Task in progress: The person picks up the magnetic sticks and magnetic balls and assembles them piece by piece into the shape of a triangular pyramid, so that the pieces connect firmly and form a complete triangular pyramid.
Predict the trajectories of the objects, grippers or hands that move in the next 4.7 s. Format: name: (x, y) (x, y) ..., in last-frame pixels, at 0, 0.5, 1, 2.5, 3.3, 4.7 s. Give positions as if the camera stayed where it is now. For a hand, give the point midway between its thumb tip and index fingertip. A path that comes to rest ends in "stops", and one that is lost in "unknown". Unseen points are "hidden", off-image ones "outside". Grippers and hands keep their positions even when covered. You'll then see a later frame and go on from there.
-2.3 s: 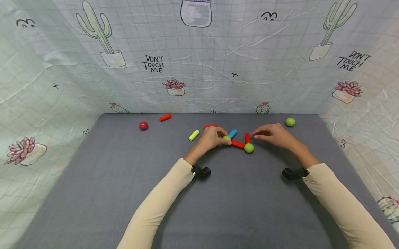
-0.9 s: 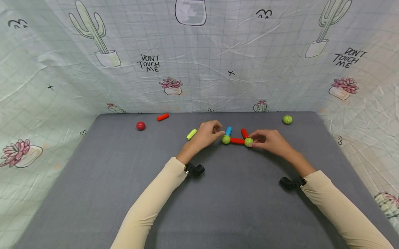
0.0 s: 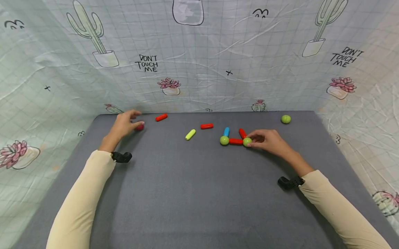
red magnetic ball: (140, 127) (139, 124) (155, 115) (212, 119) (221, 126) (228, 129)
green magnetic ball: (224, 140) (224, 142) (224, 144) (225, 148) stops
blue magnetic stick: (226, 131) (225, 133) (224, 135) (222, 138) (222, 139) (226, 139)
left hand: (141, 118) (142, 124) (157, 116) (214, 119) (221, 126) (229, 130)

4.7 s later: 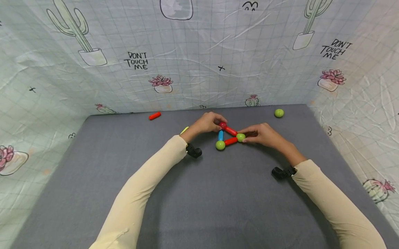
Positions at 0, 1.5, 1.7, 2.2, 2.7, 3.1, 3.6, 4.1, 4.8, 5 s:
yellow-green magnetic stick: (185, 130) (185, 130) (185, 130) (185, 130) (185, 130) (185, 130) (186, 131) (186, 130) (196, 116) (204, 116)
left hand: (223, 126) (224, 127) (222, 125) (220, 125) (209, 119) (184, 122) (188, 129) (188, 130) (196, 116) (204, 116)

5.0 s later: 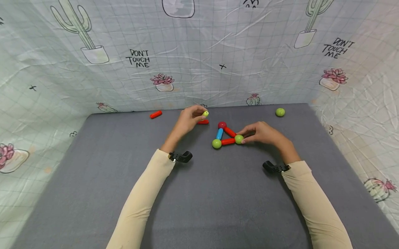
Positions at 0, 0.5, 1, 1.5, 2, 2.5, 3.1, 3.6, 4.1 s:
red magnetic ball: (222, 125) (222, 125) (222, 125) (222, 125) (218, 129) (210, 134) stops
green magnetic ball: (216, 144) (216, 144) (216, 144) (216, 144) (220, 148) (224, 151) stops
green magnetic ball: (239, 139) (239, 139) (239, 139) (239, 139) (238, 137) (232, 133) stops
blue magnetic stick: (219, 133) (219, 133) (219, 133) (219, 133) (218, 138) (216, 142) stops
red magnetic stick: (229, 132) (229, 132) (229, 132) (229, 132) (227, 133) (220, 134) stops
yellow-green magnetic stick: (205, 114) (219, 114) (223, 119) (224, 121) (219, 124) (212, 129) (210, 130) stops
left hand: (205, 114) (219, 114) (223, 119) (223, 121) (217, 127) (209, 134) stops
right hand: (240, 139) (240, 140) (240, 139) (240, 139) (238, 137) (232, 130) (213, 117) (207, 121) (206, 122)

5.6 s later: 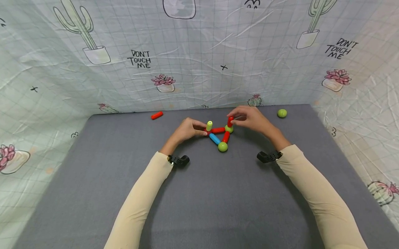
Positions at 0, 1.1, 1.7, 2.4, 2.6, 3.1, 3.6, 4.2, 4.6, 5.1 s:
red magnetic stick: (157, 116) (157, 116) (157, 116) (157, 116) (157, 116) (158, 115) (166, 111) (187, 118) (206, 129) (214, 133)
left hand: (207, 131) (205, 128) (205, 127) (165, 110) (155, 111) (156, 114) (165, 111) (186, 118) (204, 128) (213, 134)
right hand: (230, 120) (227, 125) (229, 127) stops

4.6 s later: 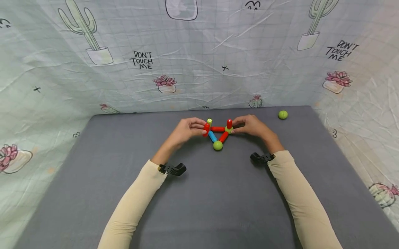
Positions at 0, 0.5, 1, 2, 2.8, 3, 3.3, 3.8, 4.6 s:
red magnetic stick: (206, 129) (215, 134) stops
left hand: (205, 128) (214, 134) (218, 136) (202, 129) (210, 124) (211, 125) (211, 127) (215, 128) (211, 126)

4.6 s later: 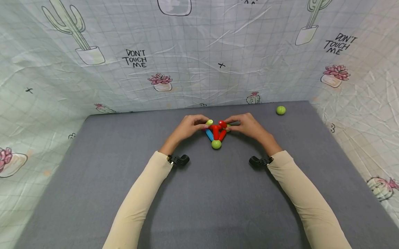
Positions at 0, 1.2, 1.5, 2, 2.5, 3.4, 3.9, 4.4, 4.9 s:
green magnetic ball: (281, 110) (281, 110) (280, 109) (270, 109) (253, 109) (220, 118) stops
right hand: (224, 126) (278, 105) (277, 108) (269, 108) (251, 111) (218, 120) stops

